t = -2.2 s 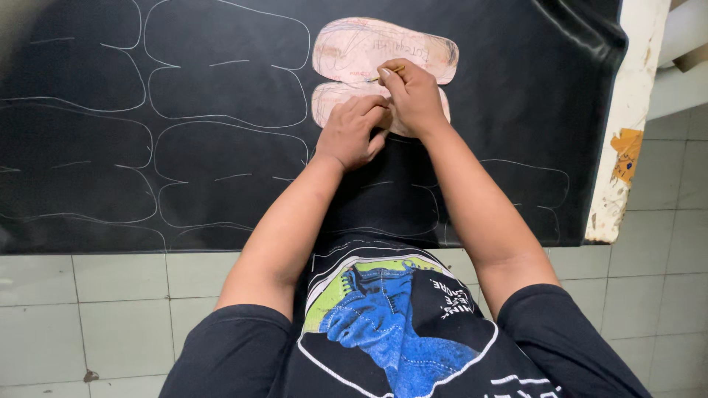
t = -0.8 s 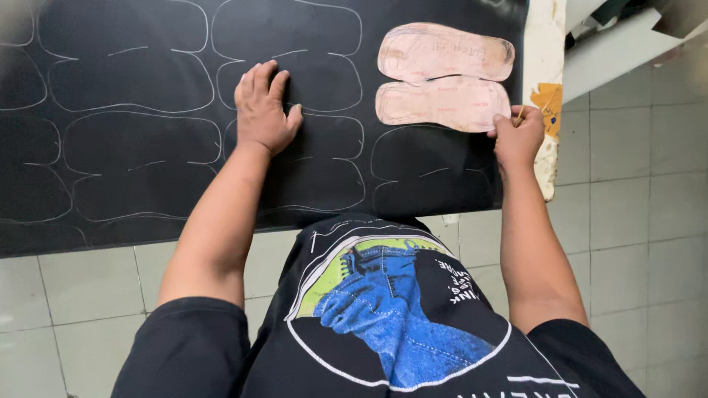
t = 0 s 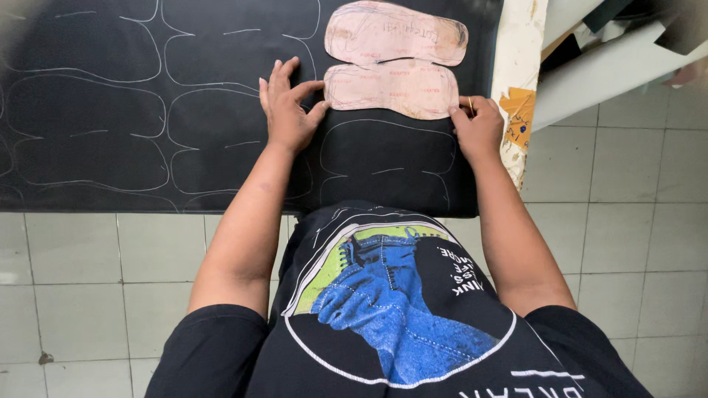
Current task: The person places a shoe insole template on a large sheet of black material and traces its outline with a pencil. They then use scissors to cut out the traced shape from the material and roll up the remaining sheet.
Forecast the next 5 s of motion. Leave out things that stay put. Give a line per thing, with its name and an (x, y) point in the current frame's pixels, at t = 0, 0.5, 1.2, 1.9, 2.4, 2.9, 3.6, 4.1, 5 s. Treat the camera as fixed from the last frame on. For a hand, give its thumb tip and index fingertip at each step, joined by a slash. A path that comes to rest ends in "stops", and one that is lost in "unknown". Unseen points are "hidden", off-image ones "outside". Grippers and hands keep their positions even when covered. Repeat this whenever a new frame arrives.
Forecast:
left hand: (329, 106)/(322, 88) (329, 105)/(323, 89) (327, 108)/(314, 87) (327, 109)/(322, 92) (327, 108)/(322, 92) (326, 113)/(338, 102) (402, 130)/(404, 111) (413, 123)/(415, 99) (407, 116)/(404, 109)
right hand: (453, 108)/(459, 103) (451, 112)/(459, 106) (452, 114)/(462, 105) (458, 113)/(460, 102) (457, 114)/(459, 104) (458, 114)/(461, 106) (346, 94)/(349, 94) (331, 95)/(333, 93) (334, 7)/(338, 7)

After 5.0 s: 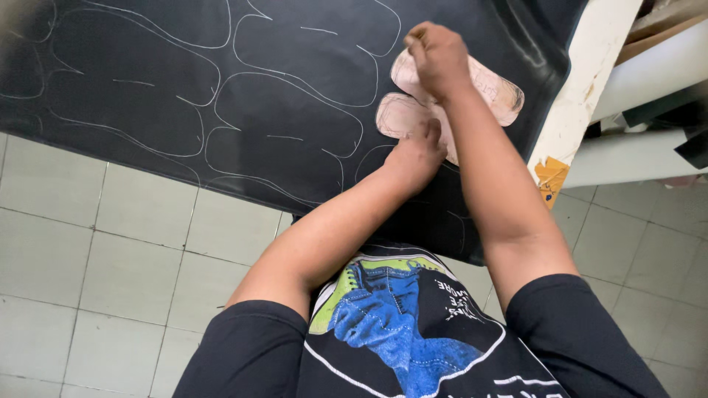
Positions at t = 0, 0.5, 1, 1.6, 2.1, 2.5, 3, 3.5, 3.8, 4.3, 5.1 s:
pink double insole template: (451, 105) (451, 105) (451, 105) (451, 105) (451, 105) (451, 105) (451, 105) (451, 105) (451, 105) (440, 104) (345, 112)
thin yellow marking pencil: hidden (517, 80) (512, 117) (470, 129) (433, 139) (404, 140) (431, 121) (457, 103) (484, 110) (509, 152) (517, 145)
left hand: (439, 154)/(437, 145) (428, 159)/(442, 140) (423, 161)/(440, 142) (425, 165)/(437, 149) (446, 101)/(446, 121) (438, 115)/(443, 115) (426, 135)/(431, 125) (422, 132)/(434, 121) (419, 132)/(431, 123) (388, 121)/(380, 96) (303, 153)/(304, 148)
right hand: (405, 35)/(407, 36) (523, 72)/(523, 73) (511, 121)/(511, 120) (500, 172)/(501, 169) (433, 147)/(432, 140) (409, 150)/(401, 141) (426, 140)/(425, 134) (457, 102)/(451, 100) (483, 105)/(484, 104) (500, 154)/(488, 153) (515, 141)/(500, 145)

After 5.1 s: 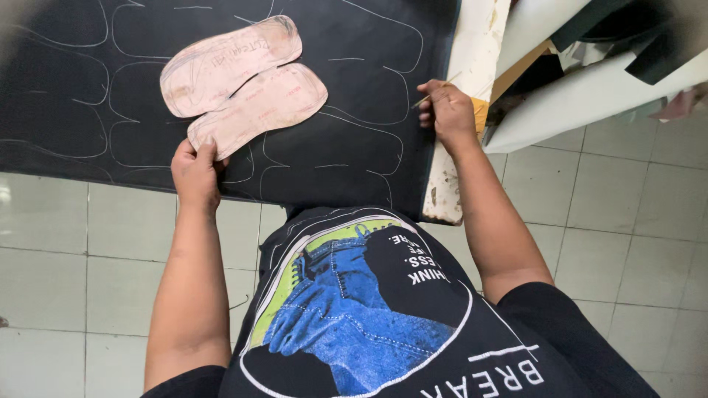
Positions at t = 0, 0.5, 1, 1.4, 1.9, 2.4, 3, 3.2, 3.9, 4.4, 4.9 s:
pink double insole template: (243, 86) (241, 84) (237, 85) (213, 80) (74, 59) (72, 54) (71, 52) (42, 52) outside outside outside
thin yellow marking pencil: (438, 91) (432, 97) (443, 60) (425, 56) (299, 45) (313, 40) (319, 0) (301, 6) (168, 10) outside outside
left hand: (209, 137)/(213, 133) (206, 138)/(210, 132) (202, 139)/(207, 131) (188, 139)/(191, 130) (84, 123)/(89, 117) (92, 130)/(97, 125) (90, 131)/(97, 124) (67, 131)/(69, 124) outside outside outside
right hand: (434, 85)/(422, 94) (422, 96)/(416, 100) (435, 54)/(429, 53) (412, 53)/(410, 51) (282, 49)/(284, 46) (296, 43)/(299, 41) (305, 2)/(306, 1) (283, 6)/(286, 2) (152, 9)/(157, 7) outside outside

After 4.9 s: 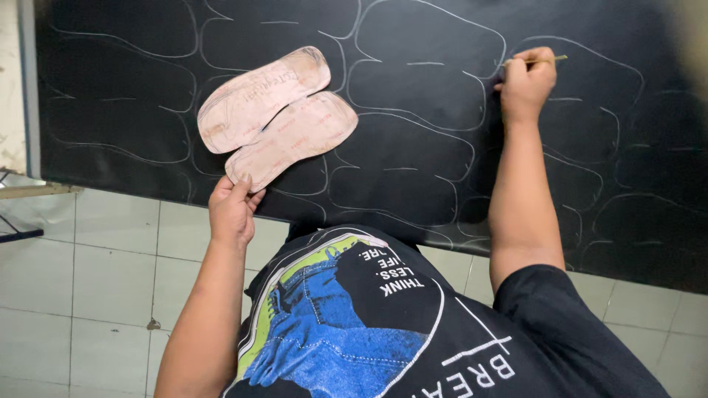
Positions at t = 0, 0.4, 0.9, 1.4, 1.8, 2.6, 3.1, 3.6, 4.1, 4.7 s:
pink double insole template: (277, 117) (183, 100) (183, 98) (181, 98) (181, 98) (196, 116) (188, 114) (180, 112) (169, 103) outside
thin yellow marking pencil: (535, 61) (403, 23) outside (370, 46) (324, 21) outside outside outside (270, 75) (428, 30)
left hand: (246, 176)/(248, 168) (173, 162)/(174, 157) (171, 163)/(171, 159) (167, 163)/(167, 158) (166, 164)/(164, 159) (158, 171)/(161, 164) (150, 170)/(153, 162) (142, 169)/(148, 161) (148, 164)/(152, 155) (222, 185)/(203, 157)
right hand: (516, 58)/(520, 55) (383, 24)/(387, 22) (365, 5)/(368, 2) (355, 54)/(358, 52) (311, 30)/(311, 27) (187, 8)/(189, 4) outside outside (258, 87)/(262, 88) (404, 39)/(407, 27)

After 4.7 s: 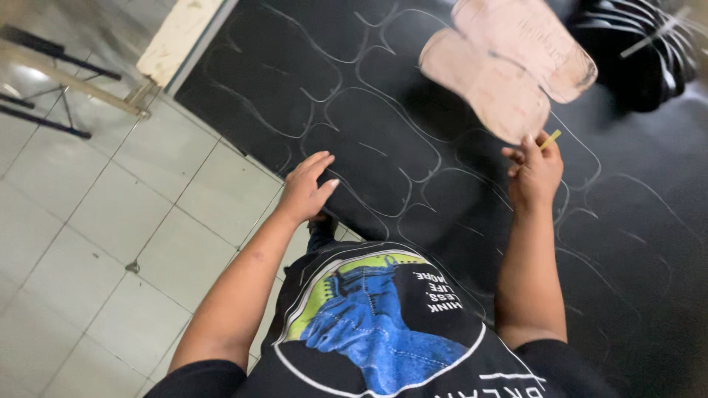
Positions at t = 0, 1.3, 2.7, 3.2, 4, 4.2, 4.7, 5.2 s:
pink double insole template: (507, 62) (499, 110) stops
thin yellow marking pencil: (549, 140) (565, 92) hidden hidden hidden hidden hidden hidden
red-handled scissors: hidden hidden hidden outside outside outside (70, 107) (266, 281)
left hand: (335, 183)/(331, 155) (331, 202)/(332, 170) (74, 51)/(73, 42) outside outside outside (99, 78)/(107, 86) (287, 239)/(304, 244)
right hand: (528, 139)/(531, 130) (558, 111)/(567, 102) (296, 28)/(302, 23) (231, 7)/(237, 2) (170, 71)/(175, 67) (164, 79)/(168, 83) (98, 154)/(128, 145) (263, 283)/(282, 294)

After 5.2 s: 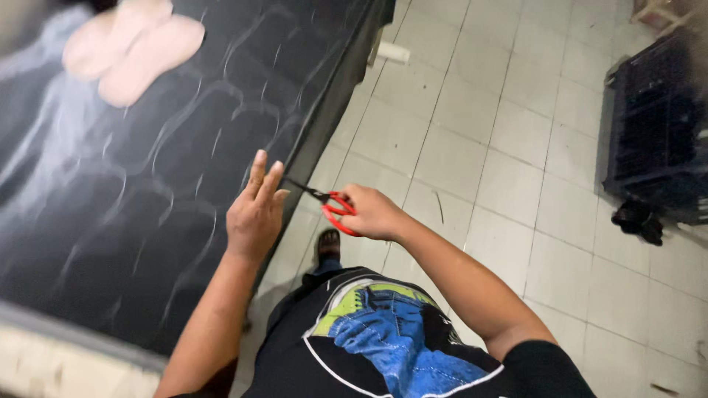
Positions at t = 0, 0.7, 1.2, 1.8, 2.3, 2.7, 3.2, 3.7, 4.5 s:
red-handled scissors: (323, 199) (456, 83) outside outside outside outside outside stops
large black material sheet: (166, 166) (166, 166) (166, 166) (166, 166) (166, 166) outside outside outside outside
left hand: (281, 192)/(278, 169) (312, 54)/(296, 38) (311, 30)/(282, 25) (322, 18)/(298, 17) outside outside outside outside outside
right hand: (336, 218)/(344, 204) (455, 104)/(451, 108) outside outside outside outside outside stops

